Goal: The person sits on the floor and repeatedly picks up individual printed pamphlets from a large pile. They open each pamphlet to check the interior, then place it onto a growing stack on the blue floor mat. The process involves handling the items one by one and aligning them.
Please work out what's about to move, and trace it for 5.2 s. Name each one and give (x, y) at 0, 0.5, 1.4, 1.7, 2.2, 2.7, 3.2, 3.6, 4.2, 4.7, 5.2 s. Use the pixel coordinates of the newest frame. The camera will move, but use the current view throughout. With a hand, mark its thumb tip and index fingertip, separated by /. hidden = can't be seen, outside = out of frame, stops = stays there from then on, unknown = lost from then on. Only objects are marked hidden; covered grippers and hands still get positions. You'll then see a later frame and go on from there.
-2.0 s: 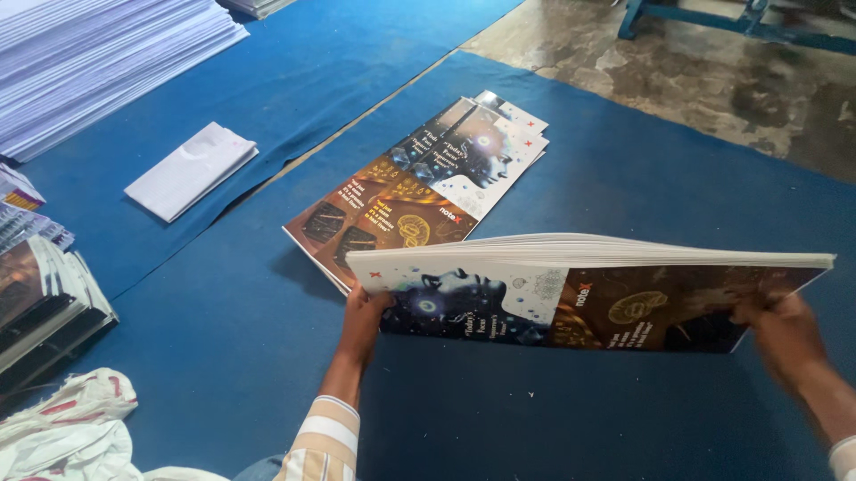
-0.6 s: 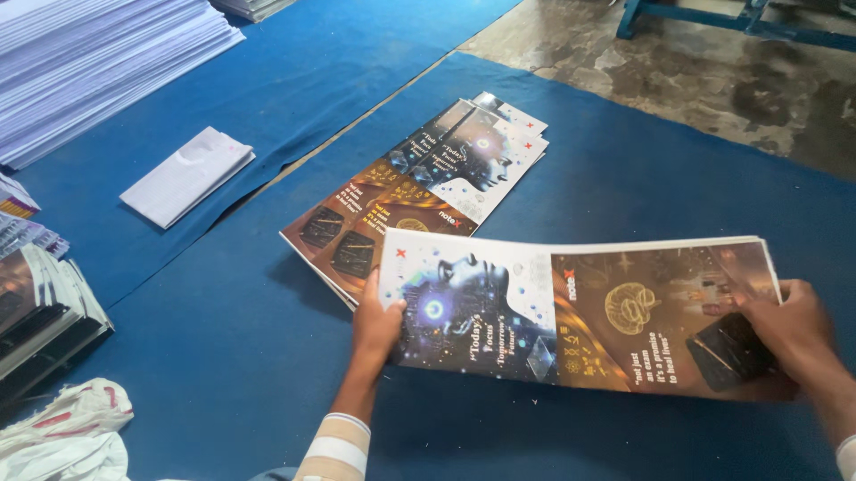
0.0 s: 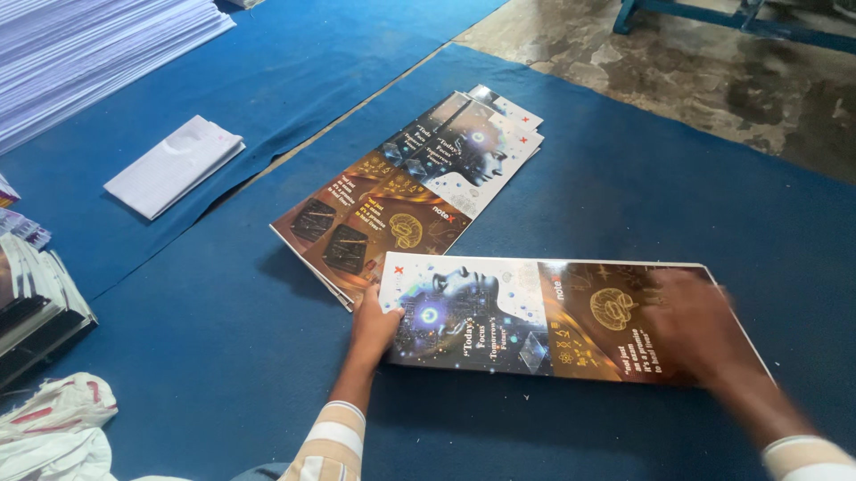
left hand: (401, 311)/(377, 284) (404, 310)/(380, 282) (544, 398)/(509, 336) (544, 397)/(509, 337) (546, 397)/(510, 335) (542, 395)/(507, 334) (541, 396)/(506, 335) stops
right hand: (648, 310)/(653, 281) (508, 415)/(522, 336) (520, 412)/(517, 337) (524, 417)/(532, 338) (538, 424)/(560, 344) (567, 414)/(584, 346) (564, 416)/(584, 344) (605, 410)/(626, 343) (605, 409)/(626, 340) (618, 404)/(660, 341) (637, 369)/(683, 332)

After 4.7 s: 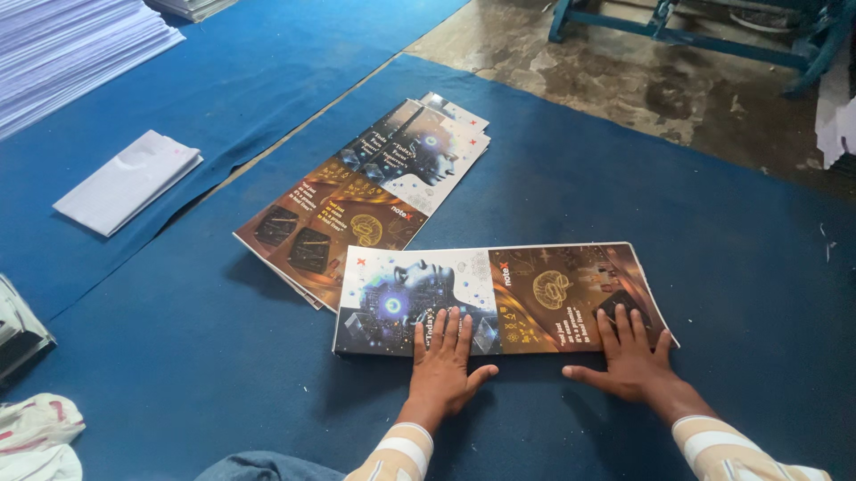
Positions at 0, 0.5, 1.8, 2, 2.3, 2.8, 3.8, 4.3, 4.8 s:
left hand: (495, 368)/(464, 315) (495, 369)/(464, 317) (548, 337)/(484, 296) (547, 339)/(483, 298) (543, 338)/(483, 299) (515, 348)/(464, 303) (487, 338)/(459, 306) (466, 348)/(411, 305) (465, 351)/(413, 308)
right hand: (569, 369)/(603, 313) (583, 337)/(620, 303) (577, 346)/(641, 313) stops

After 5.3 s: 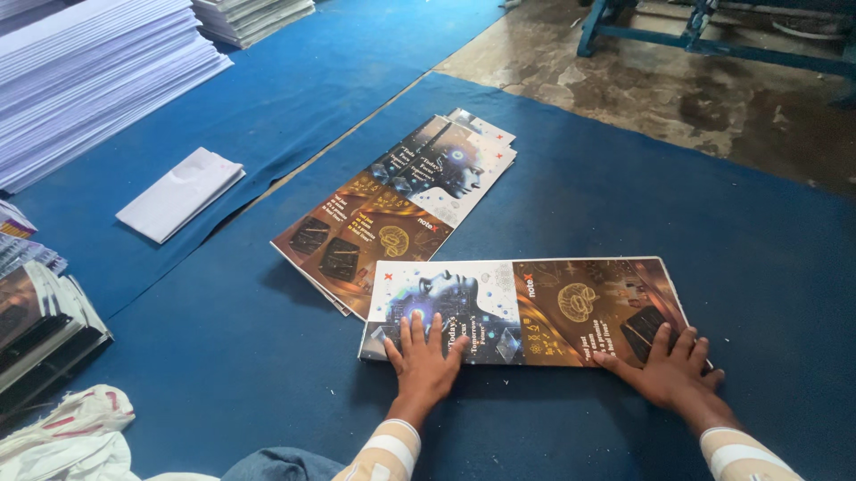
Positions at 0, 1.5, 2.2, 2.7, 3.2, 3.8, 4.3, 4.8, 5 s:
thick stack of printed pamphlets: (519, 310) (521, 311) (520, 311) (520, 310) (523, 314) (545, 314) (616, 303) (679, 309) (689, 310)
left hand: (468, 344)/(431, 313) (440, 344)/(396, 315) (424, 339)/(376, 317) (409, 339)/(374, 317) (388, 335)/(376, 346) (409, 355)/(411, 355) (542, 403)/(539, 395) (647, 437)/(626, 408) (680, 450)/(658, 414)
right hand: (602, 357)/(665, 326) (608, 359)/(669, 330) (605, 359)/(667, 328) (607, 357)/(666, 329) (612, 357)/(674, 323) (641, 309)/(691, 332) (654, 319)/(653, 341) (710, 333)/(710, 339) (729, 333)/(730, 340)

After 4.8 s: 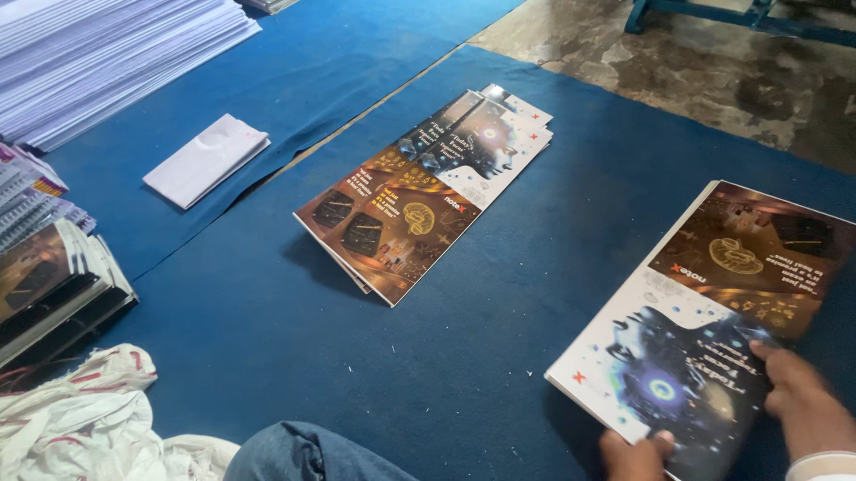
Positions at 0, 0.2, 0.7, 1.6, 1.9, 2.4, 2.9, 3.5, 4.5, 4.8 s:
thick stack of printed pamphlets: (716, 310) (726, 311) (735, 318) (741, 298) stops
brown and blue printed pamphlet: (441, 183) (441, 183) (441, 183) (434, 175) (436, 173) (449, 181) (471, 179) (533, 200) (571, 230) (574, 229)
left hand: (670, 439)/(650, 408) (705, 456)/(683, 417) (618, 444)/(619, 455) (371, 248)/(334, 228) (377, 249)/(326, 219) (378, 257)/(351, 230) (414, 258)/(407, 230) (515, 324)/(509, 269) (578, 368)/(576, 338) (602, 384)/(583, 337)
right hand: (749, 337)/(747, 343) (770, 339)/(770, 346) (774, 348)/(761, 357) (757, 316)/(768, 318) (664, 294)/(679, 287) (573, 298)/(584, 290) (561, 301)/(571, 289) (549, 271)/(576, 265) (579, 316)/(610, 256) (574, 300)/(613, 256)

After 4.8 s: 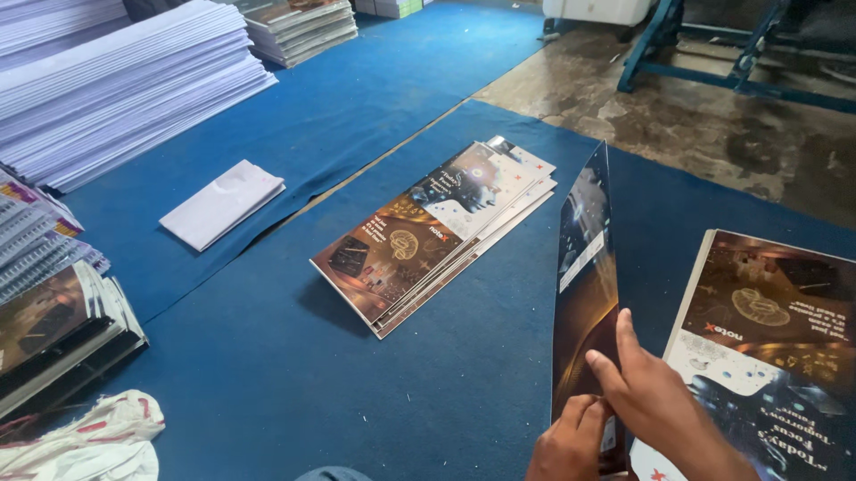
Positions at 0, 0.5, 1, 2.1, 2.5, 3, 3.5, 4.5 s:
brown and blue printed pamphlet: (587, 281) (592, 279) (593, 282) (587, 273) (597, 271) (590, 269) (588, 268) (597, 303)
brown and blue printed pamphlet: (431, 215) (431, 215) (431, 215) (433, 215) (435, 217) (435, 228) (457, 247) (508, 292)
left hand: (629, 448)/(605, 396) (620, 452)/(606, 404) (583, 395)/(577, 385) (368, 273)/(337, 253) (378, 288)/(331, 248) (386, 303)/(345, 275) (386, 326)/(374, 295) (465, 357)/(457, 313)
right hand: (594, 357)/(630, 311) (615, 359)/(639, 312) (615, 363)/(642, 314) (612, 362)/(641, 313) (629, 371)/(654, 316) (617, 359)/(648, 312) (614, 356)/(645, 307) (636, 398)/(647, 323)

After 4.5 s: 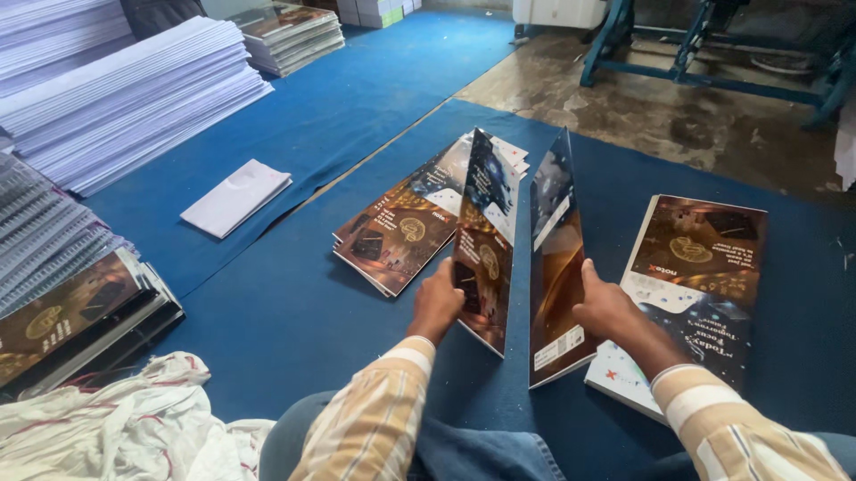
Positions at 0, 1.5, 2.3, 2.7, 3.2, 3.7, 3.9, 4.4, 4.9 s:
brown and blue printed pamphlet: (556, 243) (551, 199) (562, 198) (577, 200) (594, 200) (602, 203) (602, 205) (588, 197) (564, 204)
brown and blue printed pamphlet: (488, 231) (540, 183) (543, 189) (553, 196) (563, 204) (565, 206) (565, 209) (559, 192) (550, 199)
loose pile of printed pamphlets: (425, 204) (425, 204) (425, 204) (425, 204) (428, 204) (431, 209) (435, 212) (426, 233) (426, 260)
left hand: (456, 291)/(449, 259) (533, 305)/(537, 267) (548, 306)/(553, 287) (515, 284)/(518, 282) (374, 229)/(334, 214) (379, 237)/(351, 228) (383, 244)/(361, 245) (387, 277)/(366, 283) (406, 323)/(386, 327)
right hand: (585, 310)/(594, 257) (545, 274)/(559, 242) (552, 253)/(573, 230) (572, 251)/(592, 231) (599, 276)/(617, 246) (608, 280)/(625, 252) (606, 282)/(624, 252) (585, 256)/(605, 233) (571, 254)/(583, 227)

